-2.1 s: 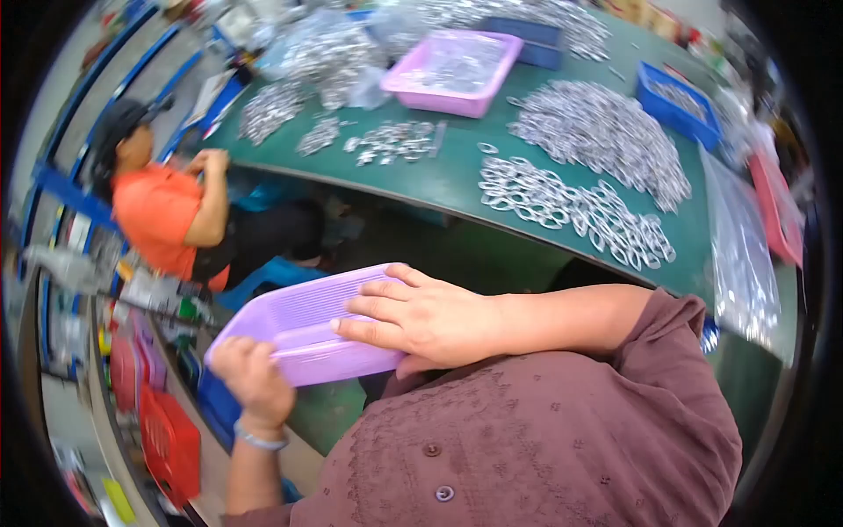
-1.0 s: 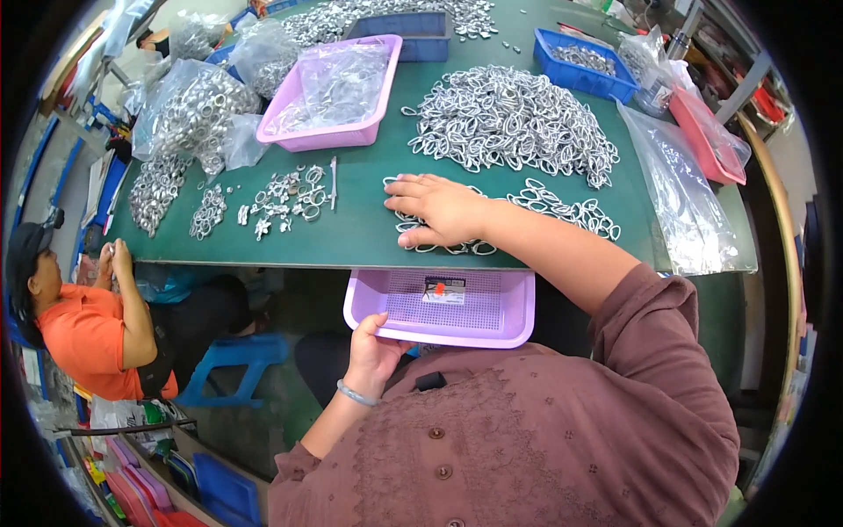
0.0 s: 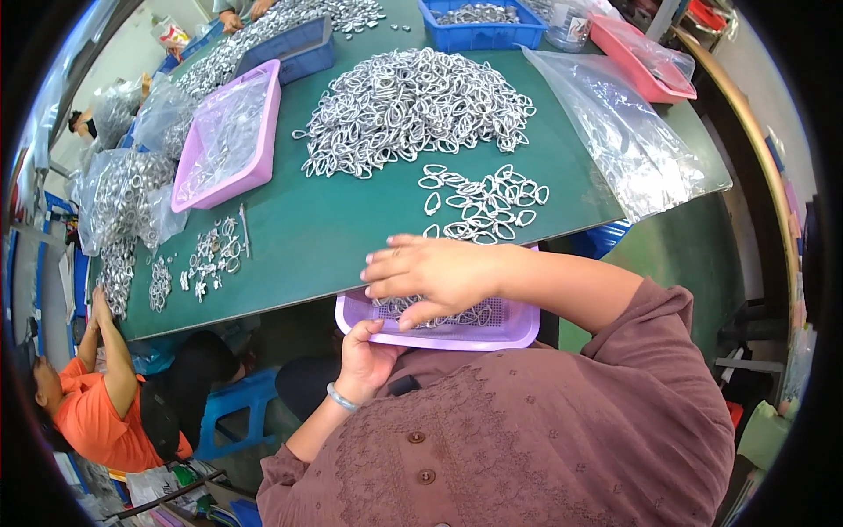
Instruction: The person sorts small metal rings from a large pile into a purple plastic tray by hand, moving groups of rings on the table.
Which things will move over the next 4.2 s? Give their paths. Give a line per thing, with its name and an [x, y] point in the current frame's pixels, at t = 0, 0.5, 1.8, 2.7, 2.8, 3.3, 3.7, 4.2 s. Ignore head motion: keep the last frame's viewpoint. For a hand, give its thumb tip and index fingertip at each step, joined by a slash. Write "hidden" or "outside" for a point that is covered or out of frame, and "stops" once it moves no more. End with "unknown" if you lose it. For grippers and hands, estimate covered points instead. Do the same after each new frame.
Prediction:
purple plastic mesh tray: [439, 316] [458, 310] [444, 319] [463, 313] [462, 311] [468, 312] [471, 311] [460, 293]
bunch of silver oval rings: [482, 203] [447, 264] hidden hidden hidden hidden hidden hidden
small cluster of silver oval rings: hidden hidden hidden [451, 195] [467, 201] [472, 189] [475, 189] [512, 182]
left hand: [375, 321]/[388, 296] [394, 313]/[408, 292] [378, 334]/[373, 311] [396, 333]/[402, 313] [397, 331]/[403, 315] [404, 319]/[409, 313] [387, 321]/[384, 313] [398, 268]/[410, 241]
right hand: [410, 329]/[373, 291] [428, 309]/[398, 270] [413, 217]/[394, 189] [467, 213]/[451, 199] [483, 208]/[473, 201] [473, 232]/[467, 220] [493, 218]/[485, 209] [475, 246]/[465, 233]

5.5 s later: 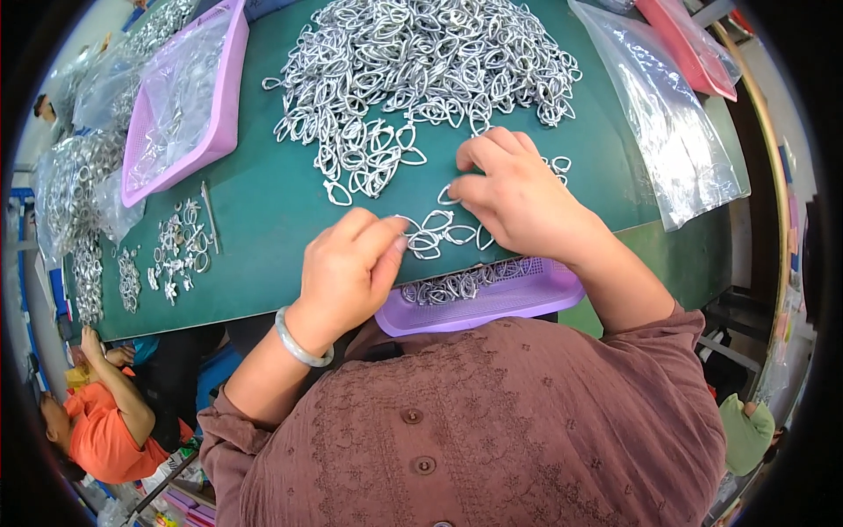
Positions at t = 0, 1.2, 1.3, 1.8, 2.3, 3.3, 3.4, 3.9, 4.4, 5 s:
silver oval ring: hidden [381, 208] [381, 208] [384, 208] [378, 214] [402, 212] [405, 210] [440, 218] hidden hidden
left hand: [394, 238]/[400, 219] [354, 215]/[361, 207] [351, 215]/[360, 205] [362, 225]/[369, 203] [357, 218]/[361, 207] [395, 225]/[394, 217] [395, 225]/[395, 218] [399, 235]/[401, 231] [379, 199]/[373, 175] [378, 213]/[393, 188]
right hand: [472, 200]/[452, 184] [478, 179]/[467, 174] [475, 188]/[464, 179] [467, 216]/[461, 205] [402, 208]/[388, 199] [412, 218]/[416, 210] [414, 220]/[416, 212] [437, 203]/[435, 193] [429, 174]/[436, 166] [447, 185]/[441, 180]

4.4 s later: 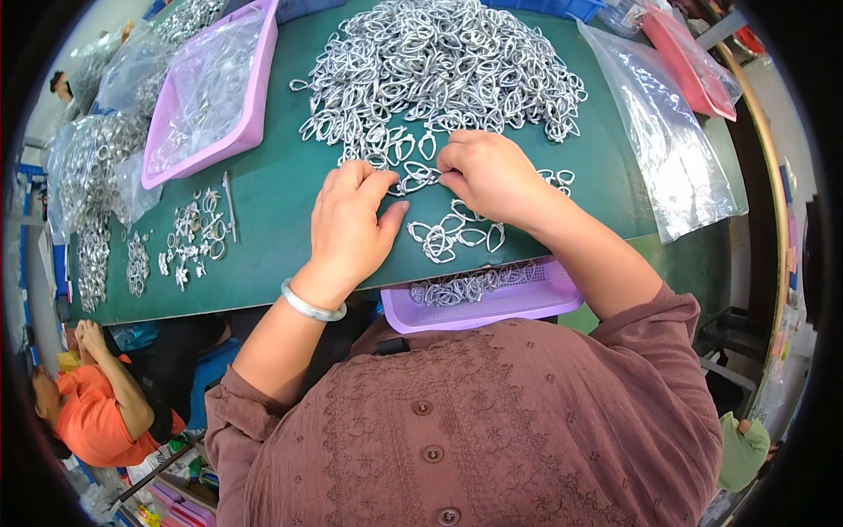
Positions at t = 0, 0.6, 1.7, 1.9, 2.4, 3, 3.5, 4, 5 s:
small cluster of silver oval rings: [556, 180] [556, 180] [556, 180] [556, 180] [556, 180] [526, 185] [522, 187] [513, 185] hidden
silver oval ring: hidden hidden [401, 211] [396, 213] [392, 215] [443, 212] hidden hidden hidden
left hand: [395, 202]/[392, 179] [394, 215]/[409, 192] [384, 223]/[389, 214] [381, 218]/[381, 216] [376, 210]/[375, 215] [440, 243]/[452, 223] [480, 186]/[488, 172] [455, 192]/[465, 165] [455, 182]/[464, 172]
right hand: [443, 182]/[450, 174] [459, 193]/[454, 188] [445, 173]/[443, 164] [444, 180]/[444, 172] [451, 207]/[454, 199] [532, 192]/[533, 174] [526, 194]/[530, 176] [531, 197]/[531, 191] [490, 190]/[492, 181]

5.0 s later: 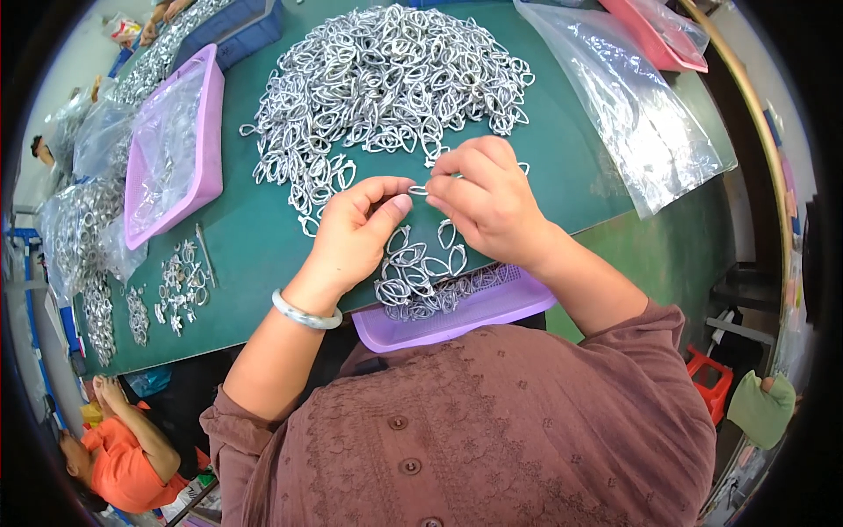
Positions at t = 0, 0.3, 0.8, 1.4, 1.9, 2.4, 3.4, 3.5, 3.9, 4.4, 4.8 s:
silver oval ring: [419, 191] [410, 186] [407, 187] [409, 189] [397, 176] [402, 179] [473, 226] [471, 226] hidden hidden hidden
left hand: [403, 199]/[412, 187] [396, 197]/[409, 175] [397, 196]/[406, 172] [388, 198]/[394, 181] [389, 198]/[379, 186] [395, 200]/[377, 182] [414, 242]/[426, 223] [425, 246]/[439, 227] [433, 219]/[440, 202] [430, 213]/[436, 194] [426, 214]/[441, 190]
right hand: [436, 202]/[435, 193] [427, 209]/[422, 197] [417, 211]/[416, 196] [425, 187]/[416, 173] [409, 190]/[399, 188] [410, 189]/[405, 192] [495, 225]/[495, 217] [490, 243]/[487, 233] [478, 239]/[470, 218] [478, 239]/[469, 217] [482, 219]/[475, 206]

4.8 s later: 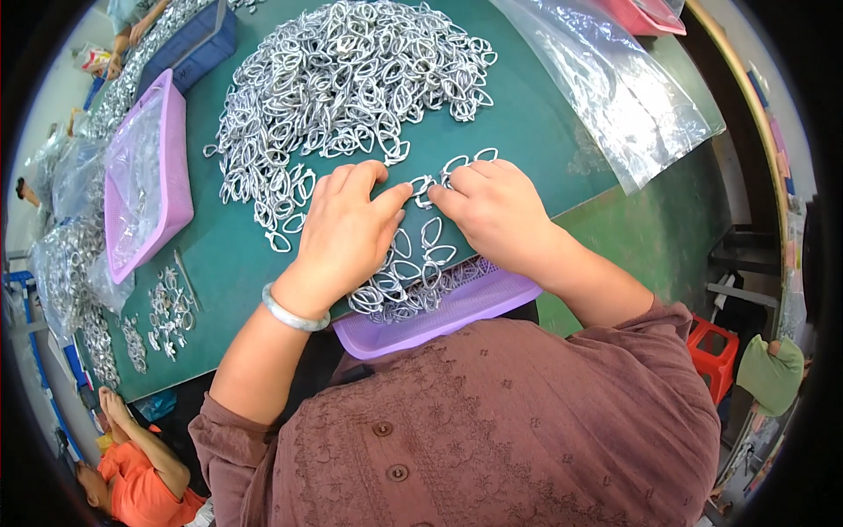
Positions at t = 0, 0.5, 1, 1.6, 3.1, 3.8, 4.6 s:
small cluster of silver oval rings: [454, 171] [460, 173] [460, 173] [473, 176] hidden [448, 159] [441, 163]
left hand: [393, 214]/[405, 187] [376, 228]/[378, 210] [381, 226]/[398, 193] [417, 232]/[419, 217] [432, 228]/[445, 187] [395, 207]/[395, 181] [402, 223]/[404, 202]
right hand: [452, 213]/[444, 200] [416, 63]/[412, 61] [409, 58]/[412, 51] [498, 200]/[500, 192] [473, 210]/[469, 192] [471, 168]/[457, 150] [463, 171]/[458, 153]

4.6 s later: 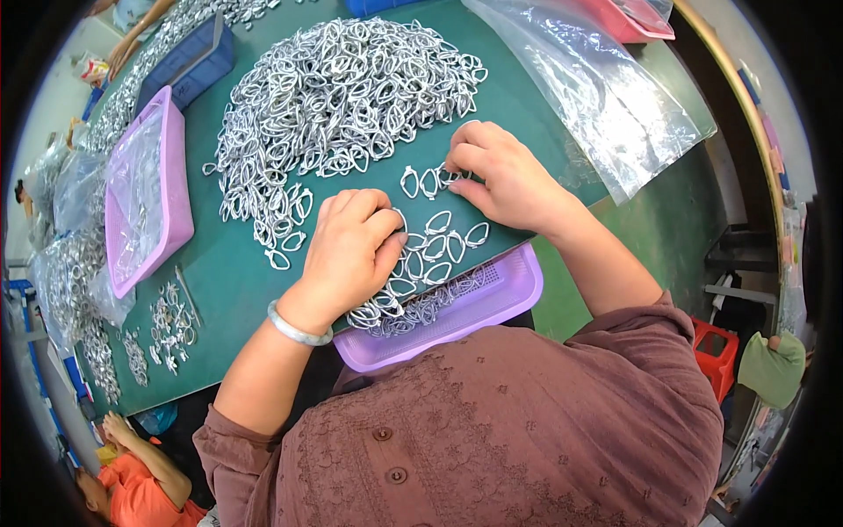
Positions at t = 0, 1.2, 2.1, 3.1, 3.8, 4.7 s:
small cluster of silver oval rings: [435, 180] [455, 177] hidden hidden hidden hidden
silver oval ring: hidden [444, 172] [431, 198] [423, 201] hidden hidden
silver oval ring: hidden [468, 182] [461, 194] [455, 206] hidden hidden
silver oval ring: [469, 128] [469, 128] [469, 128] [469, 128] hidden [472, 159]
left hand: [397, 240]/[399, 219] [440, 184]/[435, 160] [414, 198]/[409, 192] [405, 205]/[402, 198] [379, 193]/[399, 169] [371, 199]/[375, 193]
right hand: [456, 187]/[450, 170] [480, 191]/[473, 168] [478, 199]/[484, 191] [474, 217]/[479, 212] [460, 149]/[447, 123] [490, 168]/[482, 157]

